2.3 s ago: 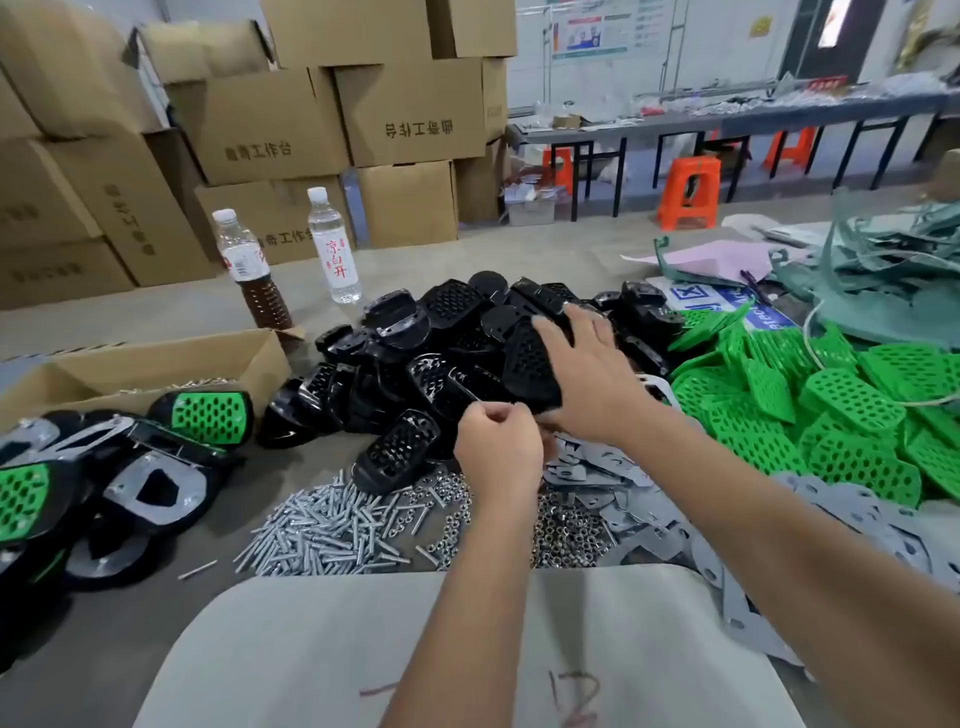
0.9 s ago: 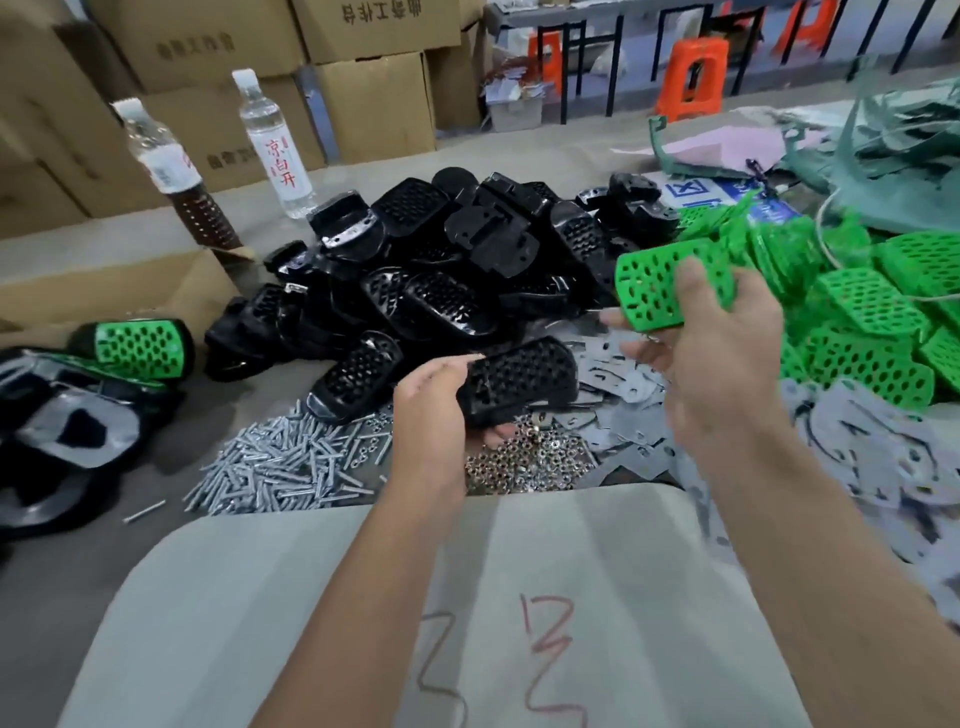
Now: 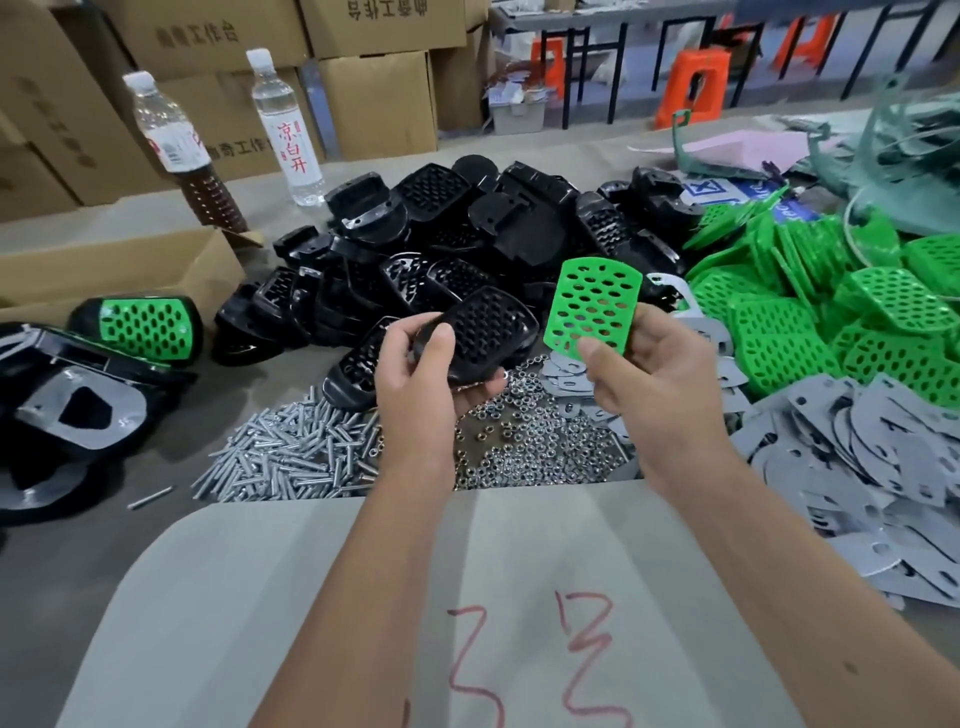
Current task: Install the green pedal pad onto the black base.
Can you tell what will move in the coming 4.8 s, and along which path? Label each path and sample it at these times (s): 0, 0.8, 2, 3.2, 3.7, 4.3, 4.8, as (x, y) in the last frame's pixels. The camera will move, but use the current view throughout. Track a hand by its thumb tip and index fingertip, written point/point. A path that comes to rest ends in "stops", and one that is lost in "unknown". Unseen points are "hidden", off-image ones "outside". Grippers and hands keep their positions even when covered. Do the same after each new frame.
black pedal base: (477, 335) (503, 355) (486, 334) (532, 364) (520, 363) (512, 351) (499, 324)
green perforated pedal pad: (593, 308) (586, 314) (536, 366) (549, 362) (538, 360) (524, 348) (511, 324)
left hand: (445, 332)/(452, 328) (474, 351)/(490, 329) (524, 366)/(469, 321) (533, 371)/(522, 328) (524, 375)/(512, 330) (506, 356)/(505, 343) (500, 346)/(489, 333)
right hand: (584, 339)/(586, 306) (590, 341)/(577, 330) (575, 349)/(577, 341) (560, 355)/(578, 314) (550, 351)/(570, 332) (562, 355)/(545, 346) (572, 335)/(555, 340)

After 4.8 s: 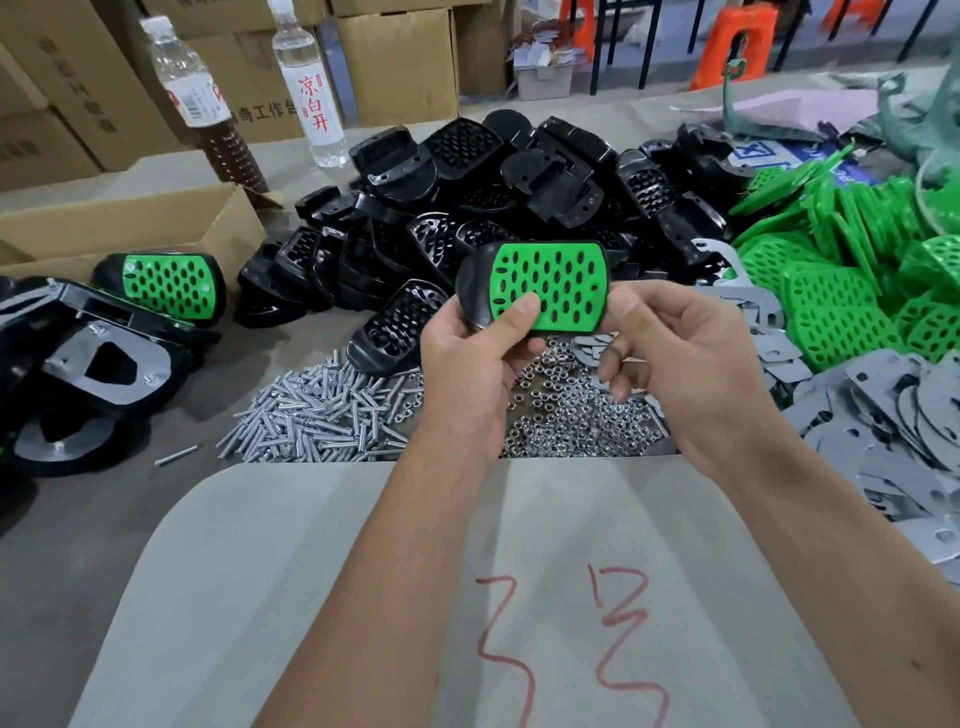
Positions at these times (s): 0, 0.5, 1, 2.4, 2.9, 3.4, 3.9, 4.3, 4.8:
black pedal base: (534, 287) (516, 295) (595, 343) (594, 328) (388, 293) (401, 312) (472, 331) (475, 332) (481, 336)
green perforated pedal pad: (547, 287) (530, 300) (601, 357) (598, 345) (395, 306) (408, 325) (476, 347) (478, 348) (483, 354)
silver screw: hidden hidden hidden hidden hidden (482, 319) (504, 314) stops
left hand: (534, 310)/(523, 296) (521, 303)/(507, 284) (607, 325)/(601, 316) (587, 306)/(587, 317) (381, 270)/(374, 282) (390, 288)/(384, 310) (470, 322)/(462, 319) (471, 323)/(463, 316) (476, 325)/(471, 318)
right hand: (614, 299)/(594, 305) (626, 333)/(633, 328) (649, 363)/(658, 324) (628, 341)/(617, 315) (454, 402)/(440, 383) (493, 316)/(497, 327) (520, 308)/(505, 309) (527, 303)/(514, 302) (506, 304)/(508, 317)

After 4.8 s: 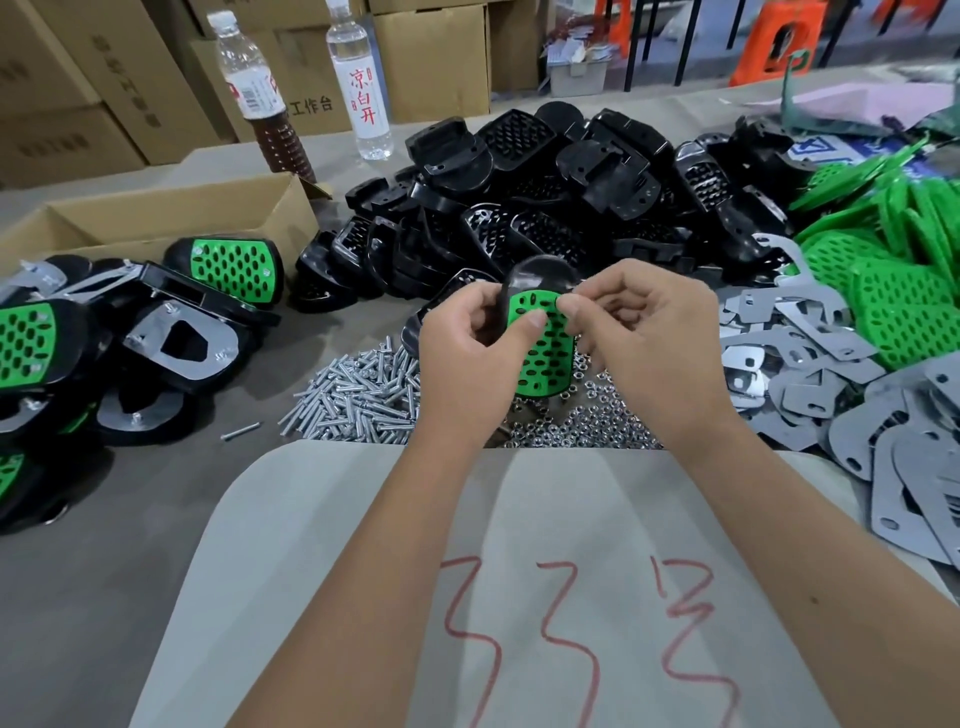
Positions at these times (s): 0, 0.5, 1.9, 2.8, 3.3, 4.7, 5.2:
black pedal base: (538, 326) (539, 327) (459, 294) (548, 298) (548, 302) (491, 299) (501, 302)
green perforated pedal pad: (540, 344) (540, 342) (469, 303) (555, 316) (556, 319) (500, 310) (507, 312)
silver screw: (558, 303) (557, 296) (461, 263) (527, 271) (568, 276) (507, 268) (514, 269)
left hand: (535, 315)/(529, 308) (528, 313)/(531, 309) (449, 298)/(442, 288) (550, 313)/(561, 282) (544, 316)/(546, 275) (470, 278)/(489, 291) (479, 280)/(495, 286)
right hand: (567, 294)/(569, 307) (570, 280)/(561, 296) (518, 357)/(519, 359) (569, 288)/(561, 298) (592, 262)/(615, 305) (544, 320)/(543, 328) (538, 343)/(530, 348)

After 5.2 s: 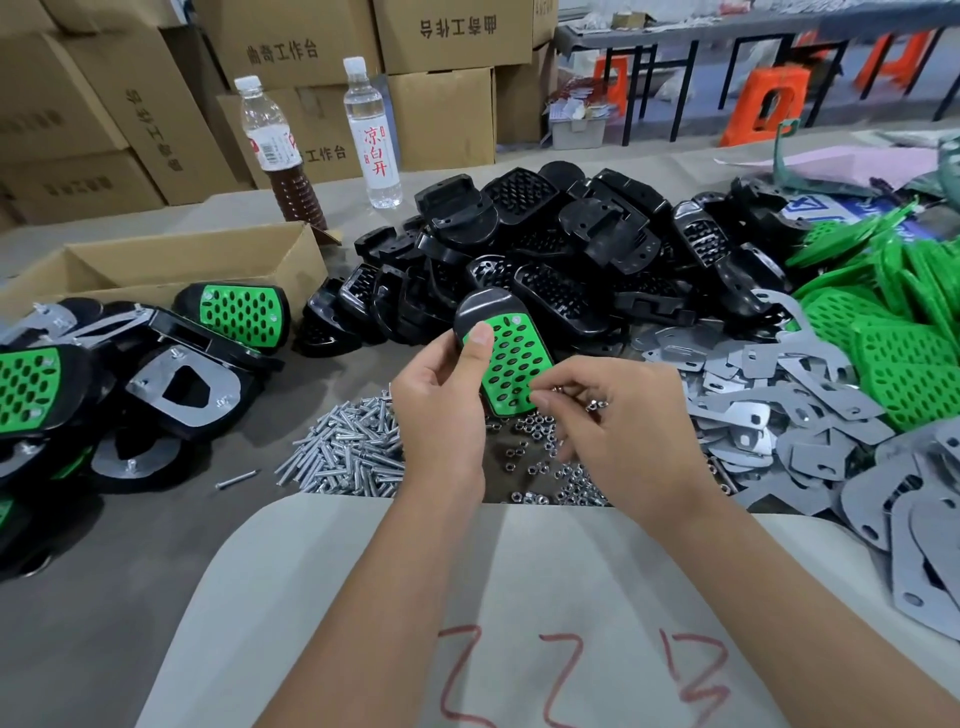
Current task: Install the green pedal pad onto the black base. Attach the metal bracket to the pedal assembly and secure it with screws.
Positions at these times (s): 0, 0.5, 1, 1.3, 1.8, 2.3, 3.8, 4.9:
black pedal base: (504, 353) (499, 357) (504, 358) (513, 359) (520, 351) (514, 343) (664, 371) (717, 393)
silver screw: (518, 321) (514, 323) (520, 327) (531, 330) (529, 315) hidden (641, 354) (680, 361)
silver screw: hidden hidden hidden hidden hidden hidden (680, 332) (734, 350)
silver screw: (530, 392) (520, 396) (511, 413) (509, 421) hidden hidden (712, 411) (744, 430)
left hand: (483, 331)/(498, 337) (478, 341)/(487, 333) (484, 341)/(498, 339) (493, 343)/(508, 341) (491, 338)/(501, 339) (512, 332)/(513, 320) (661, 390)/(676, 364) (701, 410)/(706, 397)
right hand: (541, 395)/(533, 400) (528, 393)/(522, 408) (522, 415)/(523, 425) (513, 421)/(532, 423) (529, 397)/(540, 389) (543, 396)/(566, 361) (720, 380)/(756, 401) (950, 463)/outside

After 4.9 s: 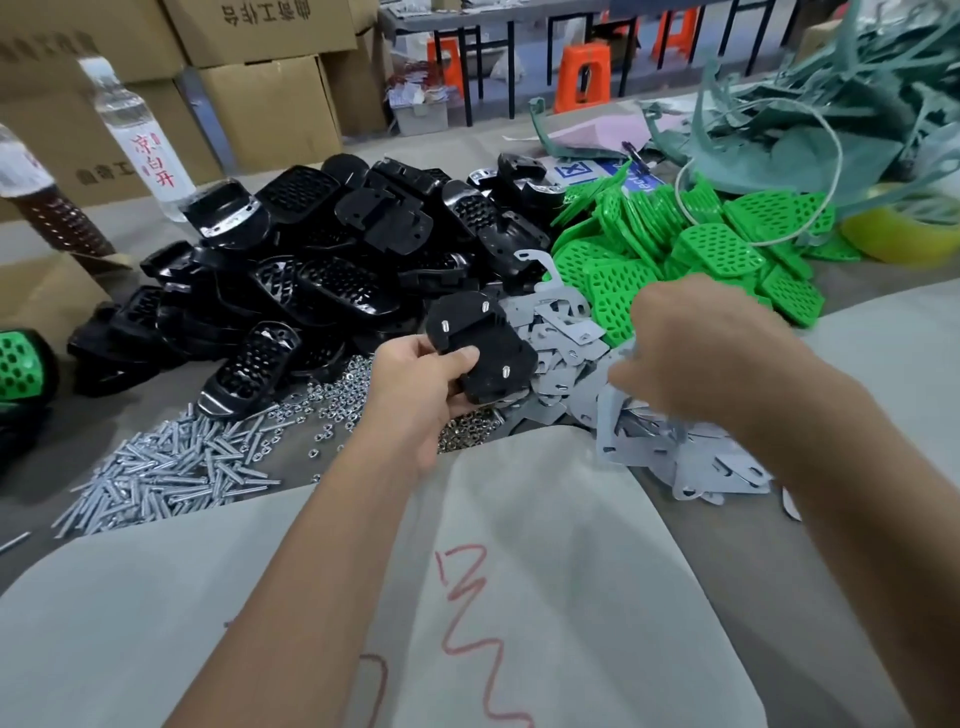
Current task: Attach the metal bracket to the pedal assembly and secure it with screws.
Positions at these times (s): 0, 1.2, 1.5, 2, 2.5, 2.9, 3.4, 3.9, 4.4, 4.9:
black pedal base: (480, 345) (394, 363) (396, 364) (390, 363) (393, 370) (396, 371) (402, 376) (401, 377) (393, 366) (398, 365)
silver screw: (446, 324) (365, 345) (368, 352) (372, 344) (369, 350) (374, 350) (381, 352) (381, 353) (366, 347) (366, 346)
silver screw: (485, 306) (402, 327) (399, 325) (406, 328) (406, 337) (409, 337) (413, 339) (414, 341) (403, 330) (408, 330)
silver screw: (506, 371) hidden hidden hidden hidden hidden (431, 415) (430, 417) (419, 415) (414, 417)
curved gray metal bracket: (612, 402) (408, 323) (407, 348) (412, 352) (411, 362) (415, 360) (420, 364) (422, 365) (411, 358) (415, 360)
left hand: (471, 362)/(472, 350) (385, 376)/(378, 363) (389, 375)/(382, 363) (390, 376)/(374, 357) (391, 381)/(375, 342) (396, 381)/(378, 345) (401, 388)/(381, 355) (403, 388)/(378, 362) (394, 384)/(380, 335) (403, 362)/(409, 345)
right hand: (625, 361)/(667, 358) (442, 318)/(409, 322) (415, 346)/(417, 339) (414, 349)/(425, 361) (408, 355)/(424, 378) (422, 364)/(425, 374) (424, 369)/(432, 381) (423, 369)/(432, 383) (402, 358)/(439, 354) (409, 362)/(422, 354)

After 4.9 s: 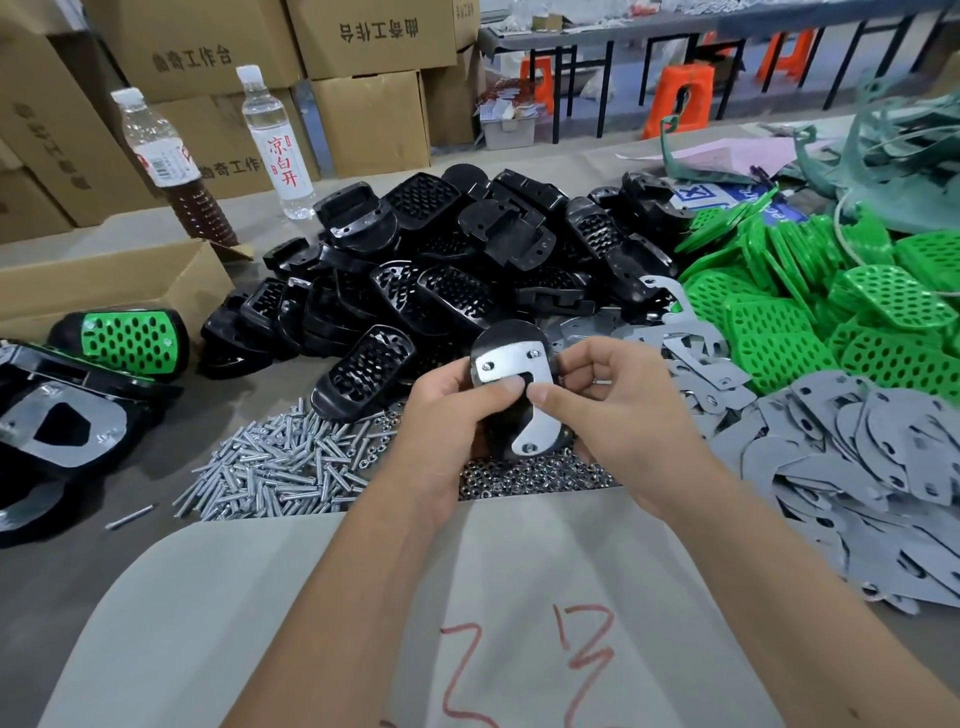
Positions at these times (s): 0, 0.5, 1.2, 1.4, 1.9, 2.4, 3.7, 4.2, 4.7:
black pedal base: (519, 389) (509, 393) (525, 384) (530, 386) (526, 384) (506, 380) stops
silver screw: (530, 447) (524, 451) (548, 438) (556, 441) (551, 438) (543, 416) hidden hidden hidden
curved gray metal bracket: (537, 386) (531, 394) (548, 383) (540, 367) (541, 383) (524, 366) stops
slotted gray metal bracket: hidden hidden (606, 353) (577, 364) (554, 346) (556, 340) (513, 385) (506, 396) (502, 401)
left hand: (526, 387)/(531, 368) (511, 375)/(516, 364) (511, 374)/(526, 364) (517, 377)/(531, 365) (516, 385)/(511, 375) (490, 390)/(485, 386) (493, 390)/(480, 384) (491, 362)/(475, 377) (485, 363)/(481, 366)
right hand: (531, 386)/(545, 380) (660, 358)/(699, 356) (613, 315)/(611, 341) (575, 331)/(587, 356) (563, 353)/(558, 310) (571, 339)/(560, 326) (538, 376)/(579, 390) (543, 386)/(561, 395) (548, 404)/(550, 408)

